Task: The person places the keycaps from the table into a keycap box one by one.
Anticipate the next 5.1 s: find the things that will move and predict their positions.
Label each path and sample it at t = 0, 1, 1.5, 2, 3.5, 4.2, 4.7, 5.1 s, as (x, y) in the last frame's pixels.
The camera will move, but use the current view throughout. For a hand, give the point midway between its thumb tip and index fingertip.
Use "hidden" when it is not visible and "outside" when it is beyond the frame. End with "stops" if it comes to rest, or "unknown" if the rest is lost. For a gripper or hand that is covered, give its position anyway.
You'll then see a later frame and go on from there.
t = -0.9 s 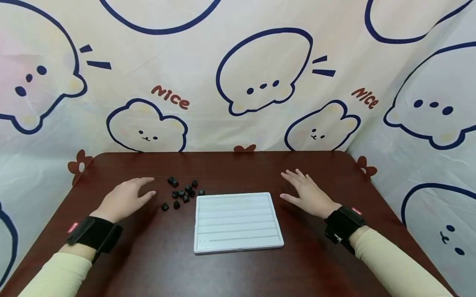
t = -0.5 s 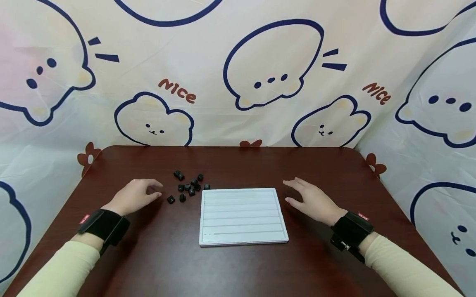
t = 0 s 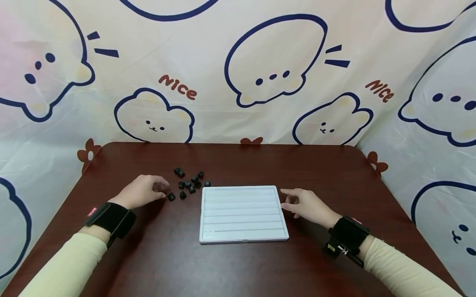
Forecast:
black keycap: (171, 196) (172, 194) (172, 194) (171, 193) (207, 188) stops
left hand: (175, 192) (182, 196) (184, 196) (181, 193) (218, 191) stops

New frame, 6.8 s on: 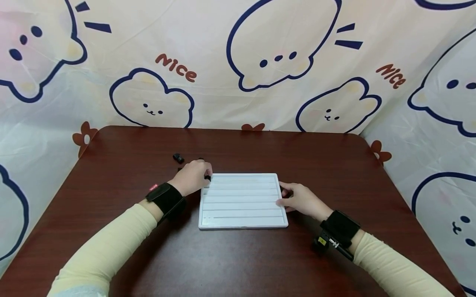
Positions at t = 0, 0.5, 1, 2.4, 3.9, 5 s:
black keycap: hidden hidden hidden (181, 171) (180, 170) (191, 168)
left hand: (218, 179) (218, 178) (218, 179) (189, 171) (188, 171) (200, 169)

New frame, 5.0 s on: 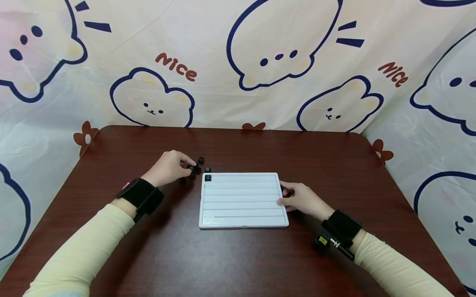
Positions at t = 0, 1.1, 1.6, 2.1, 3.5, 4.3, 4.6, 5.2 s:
black keycap: (191, 167) (213, 173) (214, 176) stops
left hand: (200, 169) (224, 175) (224, 179) (224, 179) (224, 179) (210, 162) (201, 161) (202, 175)

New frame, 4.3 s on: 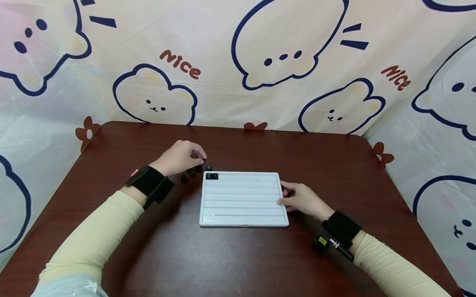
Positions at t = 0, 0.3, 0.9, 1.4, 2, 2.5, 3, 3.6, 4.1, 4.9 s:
black keycap: (193, 173) (193, 173) (193, 172) (193, 171) (193, 171) (193, 171) (193, 171) (194, 167) (211, 168) (224, 175)
left hand: (212, 160) (203, 160) (203, 173) (203, 173) (204, 174) (204, 175) (204, 175) (206, 169) (222, 170) (233, 178)

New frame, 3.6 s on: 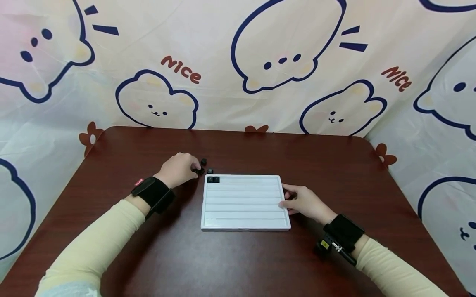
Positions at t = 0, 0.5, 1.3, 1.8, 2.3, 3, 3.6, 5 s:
black keycap: (196, 170) (212, 171) (225, 178) stops
left hand: (207, 172) (223, 173) (234, 181) (233, 181) (232, 181) (231, 180) (230, 177) (194, 172)

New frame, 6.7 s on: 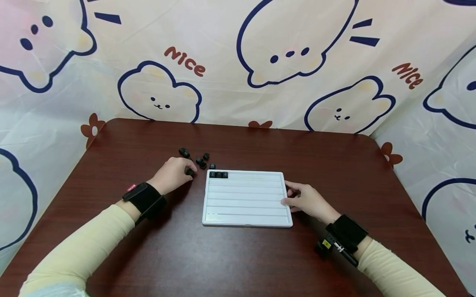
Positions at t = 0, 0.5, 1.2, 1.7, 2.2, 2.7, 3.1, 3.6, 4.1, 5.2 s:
black keycap: (190, 172) (192, 168) (207, 165) (220, 166) (231, 168) (233, 173) stops
left hand: (201, 174) (204, 171) (220, 168) (232, 169) (242, 171) (242, 175) (241, 176) (241, 177) (242, 175) (240, 171)

